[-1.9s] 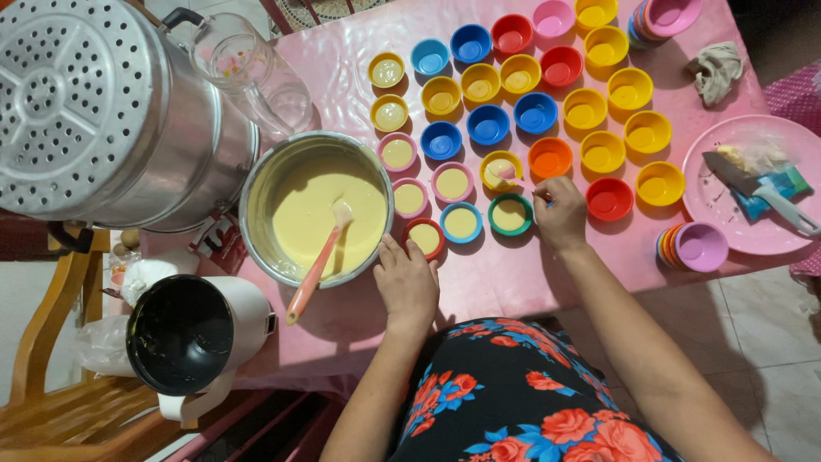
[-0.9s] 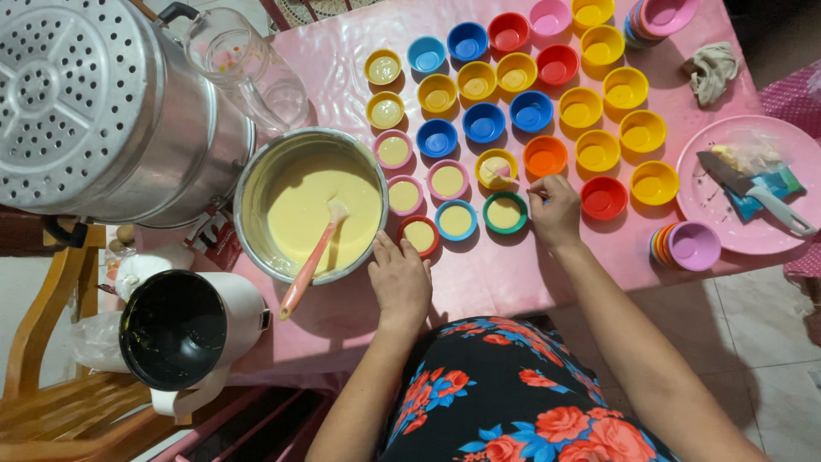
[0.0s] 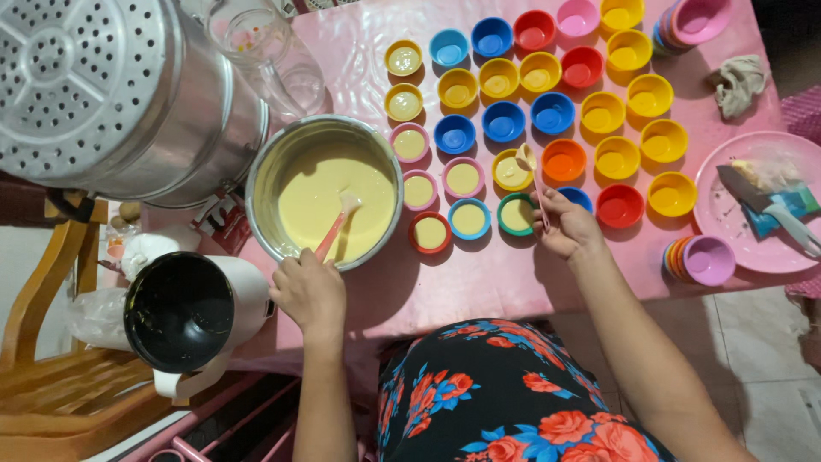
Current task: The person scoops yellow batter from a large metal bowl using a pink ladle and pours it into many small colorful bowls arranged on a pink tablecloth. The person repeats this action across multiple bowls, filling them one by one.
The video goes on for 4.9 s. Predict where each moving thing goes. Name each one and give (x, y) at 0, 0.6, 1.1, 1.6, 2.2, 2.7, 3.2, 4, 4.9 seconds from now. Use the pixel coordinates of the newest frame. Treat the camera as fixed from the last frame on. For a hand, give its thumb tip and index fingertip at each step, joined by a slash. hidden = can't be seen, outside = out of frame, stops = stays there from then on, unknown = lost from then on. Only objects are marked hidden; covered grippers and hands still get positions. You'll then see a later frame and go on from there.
small pink measuring ladle: (532, 173) (364, 209) (346, 231) (338, 186) (366, 146) (350, 169) (401, 141) (465, 120) (465, 131)
spatula with coral-pink handle: (327, 241) (301, 254) (281, 250) (300, 252) (328, 245) (330, 245) (328, 239) (319, 243) (319, 243)
left hand: (330, 267)/(311, 261) (296, 289)/(277, 289) (270, 299)/(253, 302) (288, 299)/(271, 301) (308, 297)/(291, 296) (312, 291)/(295, 291) (312, 271)/(301, 272) (420, 225)/(412, 203) (443, 247)/(417, 213)
right hand: (540, 197)/(541, 189) (388, 203)/(379, 200) (351, 222)/(346, 224) (360, 174)/(351, 170) (391, 147)/(383, 137) (372, 165)/(363, 156) (426, 141)/(419, 130) (488, 132)/(481, 126) (490, 139)/(486, 142)

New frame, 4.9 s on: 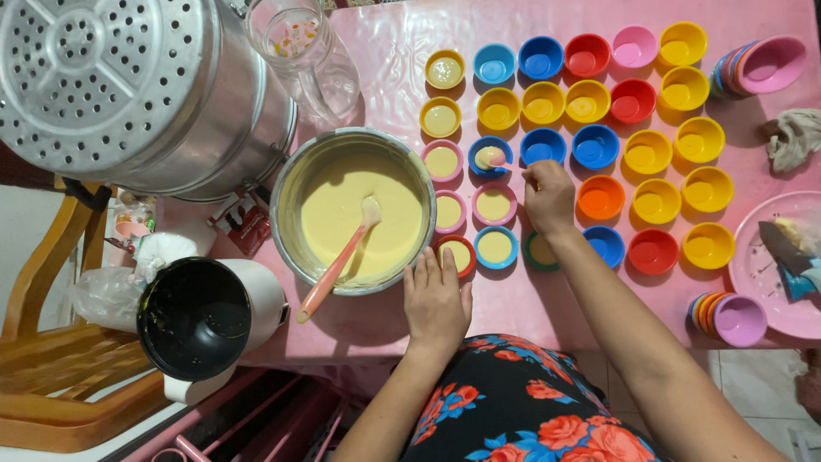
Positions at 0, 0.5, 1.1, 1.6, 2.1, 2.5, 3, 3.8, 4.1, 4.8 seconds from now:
small pink measuring ladle: (502, 163) (500, 161) (502, 162) (498, 165) (498, 166) (498, 165) (509, 160) (385, 240) (368, 249) (379, 205)
left hand: (468, 287)/(447, 251) (468, 286)/(446, 252) (464, 286)/(443, 254) (462, 286)/(441, 255) (462, 287)/(440, 256) (460, 287)/(440, 257) (431, 281)/(409, 256) (340, 286)/(323, 288) (306, 307)/(291, 306) (312, 321)/(302, 312)
right hand: (527, 174)/(523, 177) (531, 176)/(522, 177) (532, 176)/(522, 176) (529, 180)/(521, 177) (529, 181)/(521, 177) (527, 182)/(519, 176) (519, 189)/(524, 175) (405, 233)/(399, 231) (381, 246)/(371, 246) (406, 204)/(399, 194)

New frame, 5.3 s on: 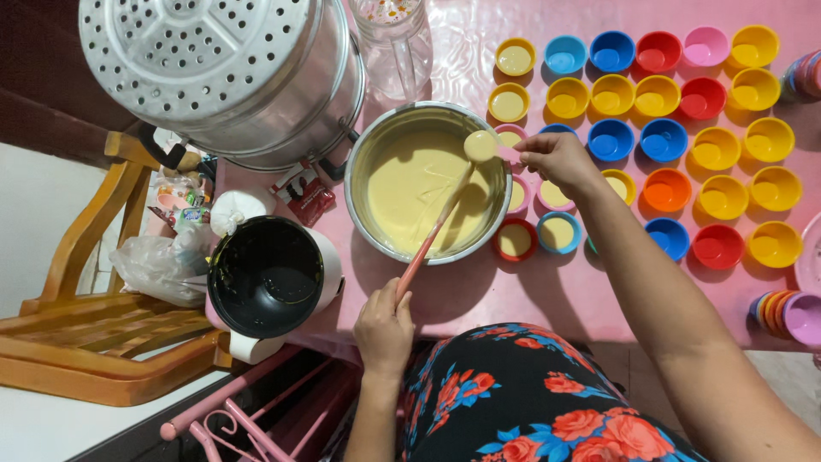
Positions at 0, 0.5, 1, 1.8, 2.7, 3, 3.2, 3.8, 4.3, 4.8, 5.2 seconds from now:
small pink measuring ladle: (495, 150) (481, 154) (491, 174) (634, 128) (633, 138) (630, 145) stops
spatula with coral-pink handle: (432, 235) (436, 235) (429, 223) (413, 237) stops
left hand: (409, 293)/(398, 281) (415, 292)/(403, 281) (416, 275)/(405, 265) (568, 246)/(551, 212) (561, 261)/(533, 217) (561, 261)/(534, 216) (561, 259)/(534, 215) (555, 256)/(529, 213) stops
right hand: (521, 159)/(515, 147) (509, 163)/(504, 150) (520, 177)/(511, 166) (660, 137)/(655, 127) (656, 164)/(653, 155) (656, 168)/(652, 161) (645, 175)/(647, 167) (651, 163)/(645, 153) (653, 165)/(647, 155) (644, 167)/(644, 157) (642, 166)/(643, 156)

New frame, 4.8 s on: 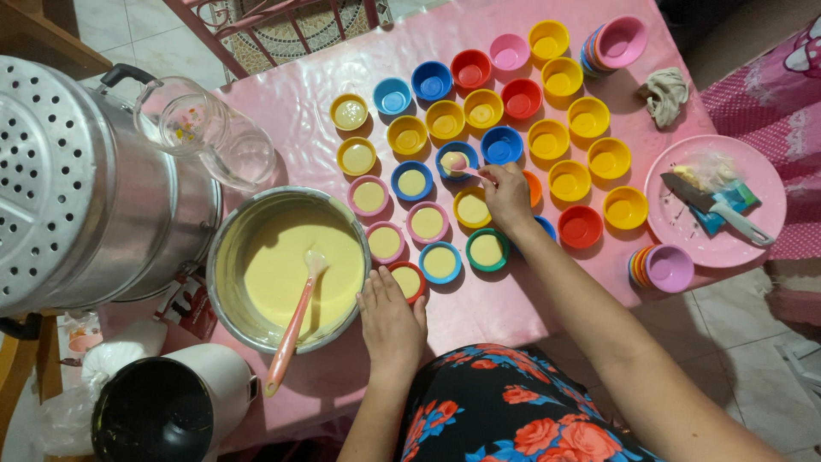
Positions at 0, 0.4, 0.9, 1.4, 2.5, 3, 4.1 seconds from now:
left hand: (424, 301)/(383, 271) (422, 299)/(383, 272) (421, 301)/(381, 272) (418, 302)/(382, 272) (413, 301)/(382, 272) (413, 300)/(382, 272) (386, 320)/(351, 293)

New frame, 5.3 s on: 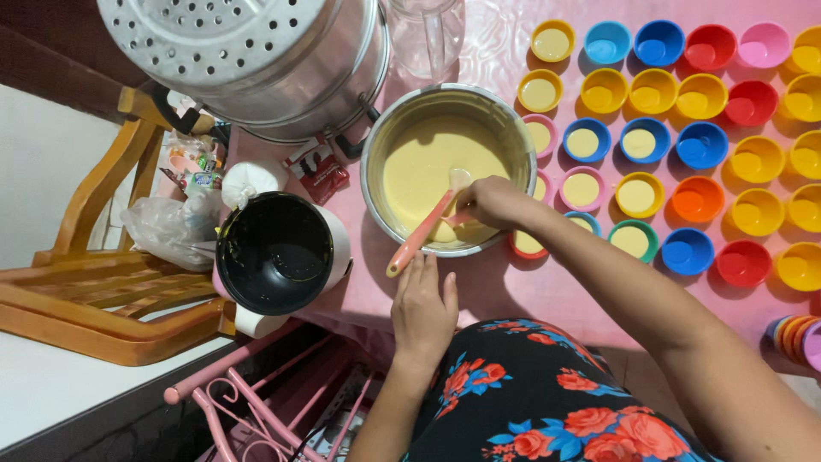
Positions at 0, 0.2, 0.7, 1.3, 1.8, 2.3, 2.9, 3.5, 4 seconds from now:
small pink measuring ladle: (453, 223) (446, 225) (480, 189) (514, 170) (512, 151) (521, 142) (509, 168) (618, 126) (615, 135)
spatula with coral-pink handle: (427, 227) (427, 227) (416, 208) (445, 221) (454, 234) (464, 239) (449, 218) (439, 218) (439, 218)
left hand: (452, 275)/(432, 254) (428, 271)/(414, 249) (415, 256)/(398, 231) (447, 257)/(431, 262) (441, 302)/(430, 288) (444, 305)/(435, 290) (444, 275)/(431, 263) (535, 250)/(513, 214) (554, 254)/(535, 223)
right hand: (463, 213)/(453, 214) (470, 210)/(460, 211) (514, 182)/(502, 176) (549, 173)/(536, 163) (545, 158)/(534, 148) (547, 149)/(536, 148) (540, 171)/(529, 162) (635, 146)/(637, 126) (633, 157)/(634, 147)

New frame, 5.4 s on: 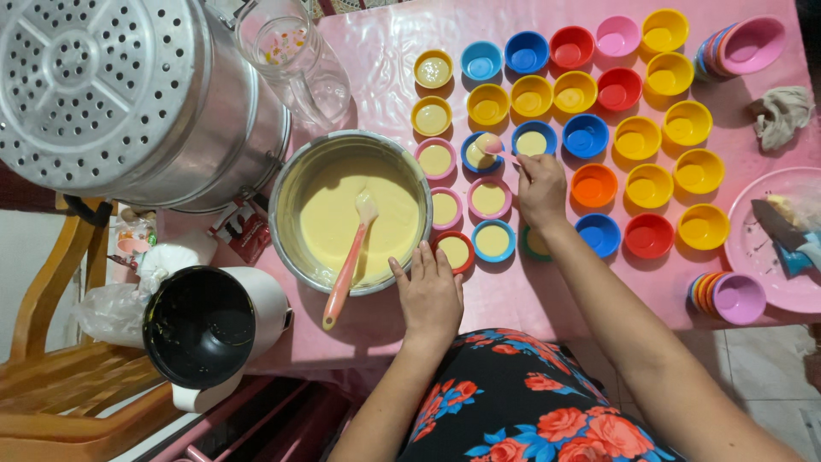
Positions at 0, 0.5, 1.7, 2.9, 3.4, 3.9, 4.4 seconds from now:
left hand: (461, 276)/(440, 251) (462, 279)/(440, 252) (462, 281)/(442, 255) (462, 277)/(442, 252) (462, 281)/(442, 255) (464, 284)/(442, 256) (359, 286)/(338, 266)
right hand: (522, 164)/(516, 158) (507, 183)/(506, 171) (507, 182)/(504, 169) (509, 183)/(505, 170) (507, 181)/(504, 168) (516, 176)/(511, 167) (515, 180)/(508, 177)

